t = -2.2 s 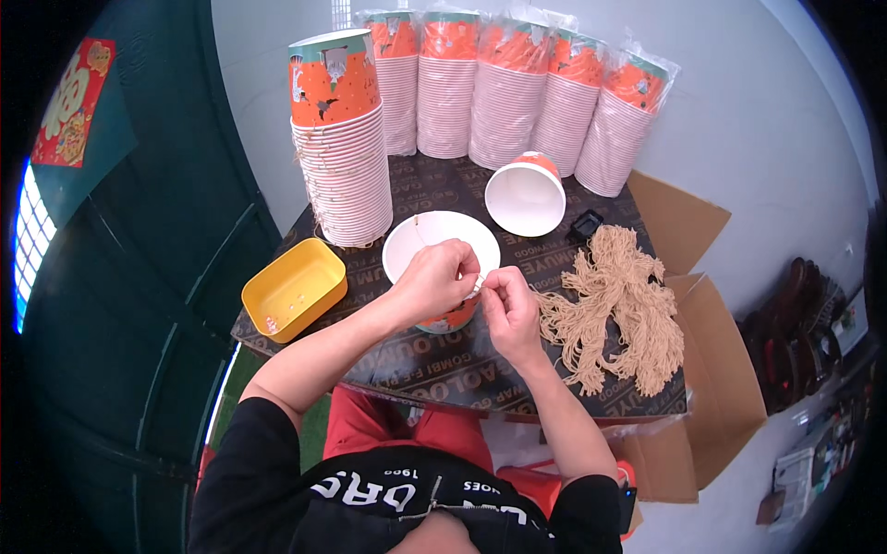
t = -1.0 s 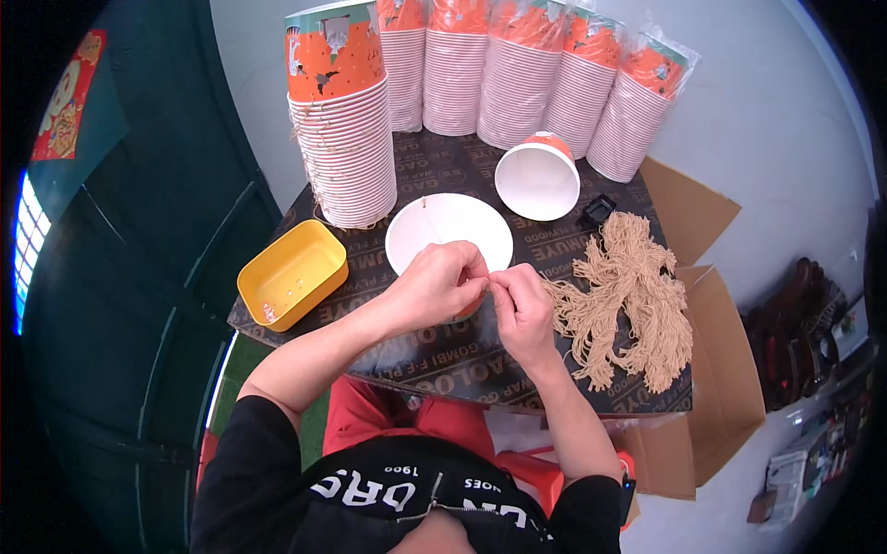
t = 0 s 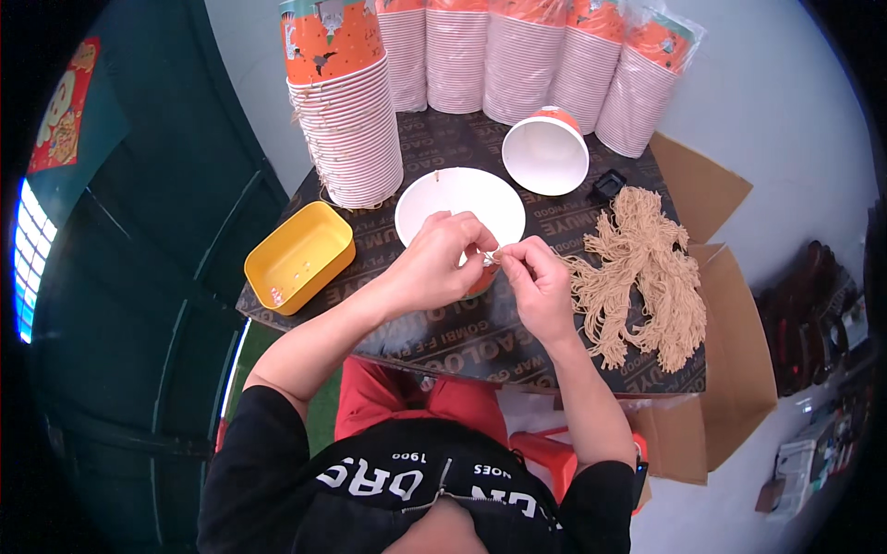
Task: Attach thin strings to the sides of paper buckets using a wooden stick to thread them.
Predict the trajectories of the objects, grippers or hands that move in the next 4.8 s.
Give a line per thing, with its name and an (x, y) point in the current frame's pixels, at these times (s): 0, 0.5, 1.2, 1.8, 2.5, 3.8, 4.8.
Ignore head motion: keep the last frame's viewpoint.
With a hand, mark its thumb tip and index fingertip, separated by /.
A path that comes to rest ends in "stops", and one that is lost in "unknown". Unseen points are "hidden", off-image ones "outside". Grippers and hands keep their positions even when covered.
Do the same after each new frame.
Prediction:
orange paper bucket: (460, 230) (457, 229) (461, 227) (474, 226) (188, 117) outside (322, 21)
thin tan string: (491, 256) (498, 255) (518, 257) (528, 268) (237, 201) hidden hidden
left hand: (480, 257)/(482, 250) (477, 255)/(473, 254) (438, 233)/(432, 224) (416, 228)/(407, 244) (181, 107)/(180, 102) (354, 5)/(346, 7) outside
right hand: (503, 260)/(501, 258) (518, 259)/(515, 253) (536, 267)/(534, 262) (558, 235)/(549, 239) (538, 243)/(531, 248) (547, 250)/(542, 256) (561, 257)/(554, 262)

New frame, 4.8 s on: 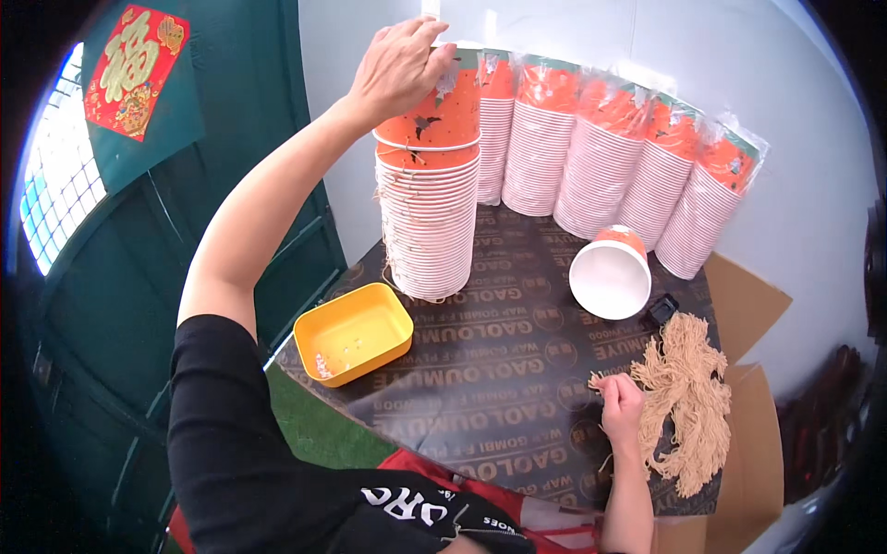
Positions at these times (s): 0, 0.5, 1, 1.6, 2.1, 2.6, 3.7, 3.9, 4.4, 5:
orange paper bucket: (428, 100) (431, 130) stops
orange paper bucket: (610, 277) (610, 277) (611, 276) (572, 314) (576, 313) (563, 294) (561, 297) (564, 326) (534, 358) (529, 356)
nested orange paper buckets: (613, 266) (613, 266) (616, 265) (579, 296) (579, 288) (562, 258) (573, 265) stops
left hand: (446, 48)/(441, 29) (492, 169)/(504, 152) (583, 252)/(575, 245) (529, 290)/(525, 287) (531, 300)/(527, 296) (522, 292)/(516, 281) (481, 266)/(531, 271) (482, 267)/(523, 273) (508, 295)/(527, 296) (442, 361)/(483, 340)
right hand: (609, 381)/(601, 384) (608, 381)/(601, 383) (602, 379)/(596, 381) (602, 371)/(616, 360) (618, 319)/(627, 315) (607, 296)/(613, 297) (604, 318)/(597, 318) (613, 328)/(606, 334) (609, 324)/(595, 337) (620, 460)/(622, 449)

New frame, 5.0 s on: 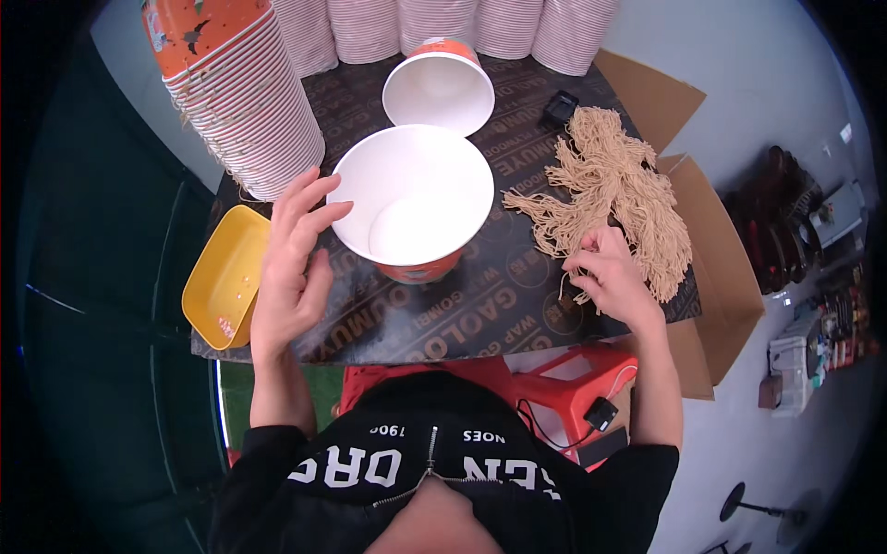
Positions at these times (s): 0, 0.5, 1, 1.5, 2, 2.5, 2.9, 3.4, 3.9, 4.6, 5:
orange paper bucket: (412, 202) (393, 207) (364, 220) stops
thin tan string: (564, 281) (509, 290) (467, 304) (462, 302) (457, 292) (415, 274) (419, 275) (442, 246) (438, 219) (443, 226) (440, 233)
left hand: (317, 257)/(346, 210) (352, 269)/(345, 258) (350, 288)/(346, 267) (334, 284)/(334, 277) (324, 268)/(326, 258) (386, 268)/(412, 245) (389, 257)/(383, 259) (436, 231)/(430, 241) (445, 244)/(440, 243) (433, 243)/(431, 242) (435, 235)/(427, 233)
right hand: (577, 281)/(574, 269) (520, 303)/(525, 298) (438, 315)/(445, 312) (428, 307)/(431, 311) (422, 297)/(428, 298) (418, 281)/(423, 282) (429, 280)/(429, 277) (451, 253)/(454, 251) (451, 218)/(450, 217) (455, 237)/(449, 221) (453, 246)/(453, 241)

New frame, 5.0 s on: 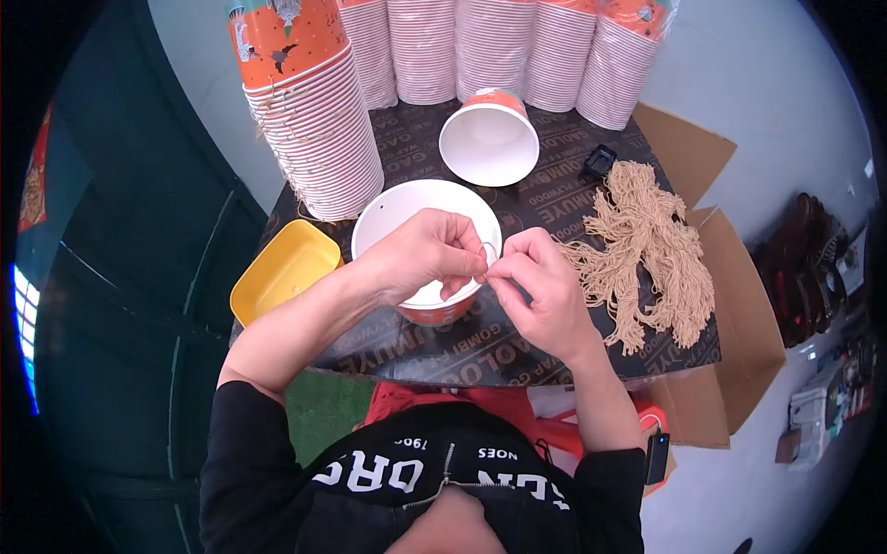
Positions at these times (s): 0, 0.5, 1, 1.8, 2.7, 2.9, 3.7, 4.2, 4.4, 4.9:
thin tan string: (488, 266) (485, 253) (482, 240) (485, 256) (480, 265) (477, 271) (477, 265) (478, 267) (481, 268) (504, 281)
left hand: (483, 268)/(476, 265) (481, 275)/(481, 266) (475, 259)/(468, 252) (475, 260)/(467, 255) (458, 264)/(454, 258) (463, 272)/(460, 267) (473, 258)/(470, 258) (466, 266)/(467, 258) (469, 270)/(466, 265) (461, 272)/(455, 270)
right hand: (498, 278)/(499, 273) (498, 265)/(492, 254) (500, 255)/(487, 239) (494, 272)/(498, 267) (493, 267)/(497, 265) (487, 264)/(490, 261) (482, 273)/(485, 267) (485, 269)/(484, 270) (490, 271)/(490, 267) (537, 287)/(539, 286)

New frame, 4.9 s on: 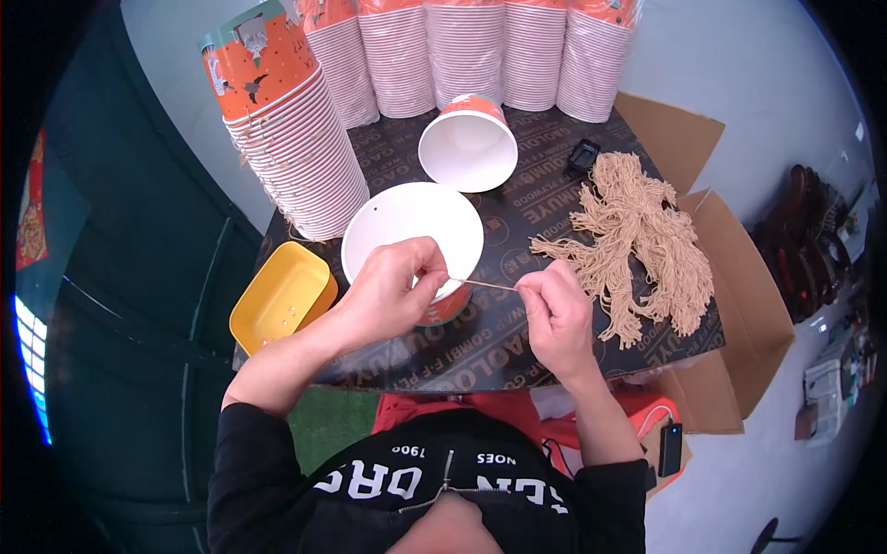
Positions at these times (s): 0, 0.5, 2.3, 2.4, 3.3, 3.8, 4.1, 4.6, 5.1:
orange paper bucket: (413, 251) (415, 253) (414, 269) (414, 269) (410, 281) (406, 307) stops
thin tan string: (488, 285) (505, 290) (489, 277) (484, 273) stops
left hand: (444, 279)/(438, 279) (330, 232)/(365, 214) (498, 375)/(494, 372) (483, 381)/(478, 377) (385, 336)/(380, 317) (398, 358)/(394, 338) (372, 349)/(370, 337) (391, 334)/(396, 321) (447, 332)/(457, 322)
right hand: (523, 289)/(523, 288) (535, 308)/(534, 307) (534, 319)/(527, 310) (515, 353)/(514, 325) (490, 350)/(495, 349) (482, 348)/(486, 346) (480, 341)/(487, 343) (473, 337)/(479, 339) (468, 333)/(475, 332)

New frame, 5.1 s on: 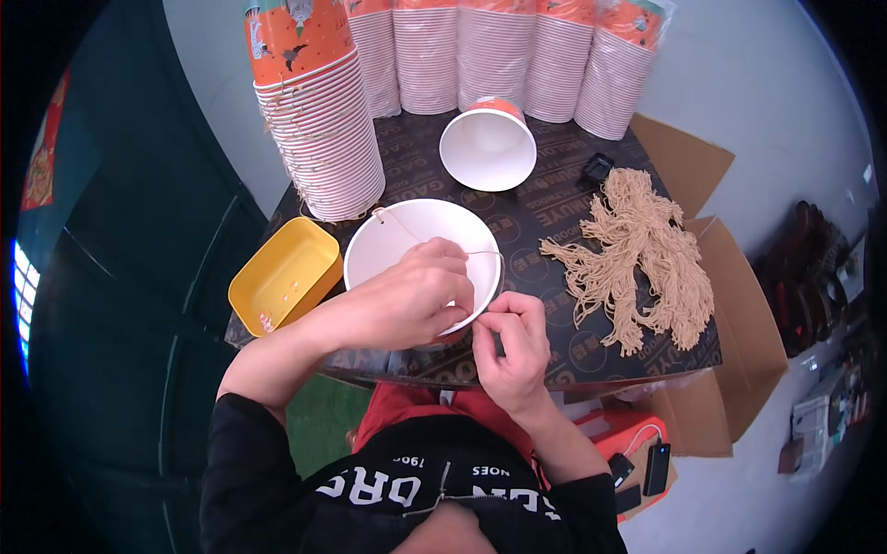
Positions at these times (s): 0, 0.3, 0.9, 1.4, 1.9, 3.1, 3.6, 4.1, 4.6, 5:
thin tan string: (496, 255) (495, 273) (495, 269) (469, 278) (491, 283) (487, 286) (487, 286) (489, 284) stops
left hand: (456, 315)/(466, 307) (449, 304)/(443, 302) (472, 308)/(472, 309) (485, 311)/(482, 310) (488, 299)/(484, 302) (481, 308)/(478, 296) (485, 301)/(472, 290) stops
right hand: (476, 320)/(484, 318) (477, 331)/(483, 325) (494, 321)/(493, 309) (492, 287)/(484, 274) (506, 300)/(510, 289) (500, 301)/(499, 293) (500, 301)/(492, 285) (509, 294)/(498, 286) (507, 297)/(491, 289) (496, 290)/(491, 288)

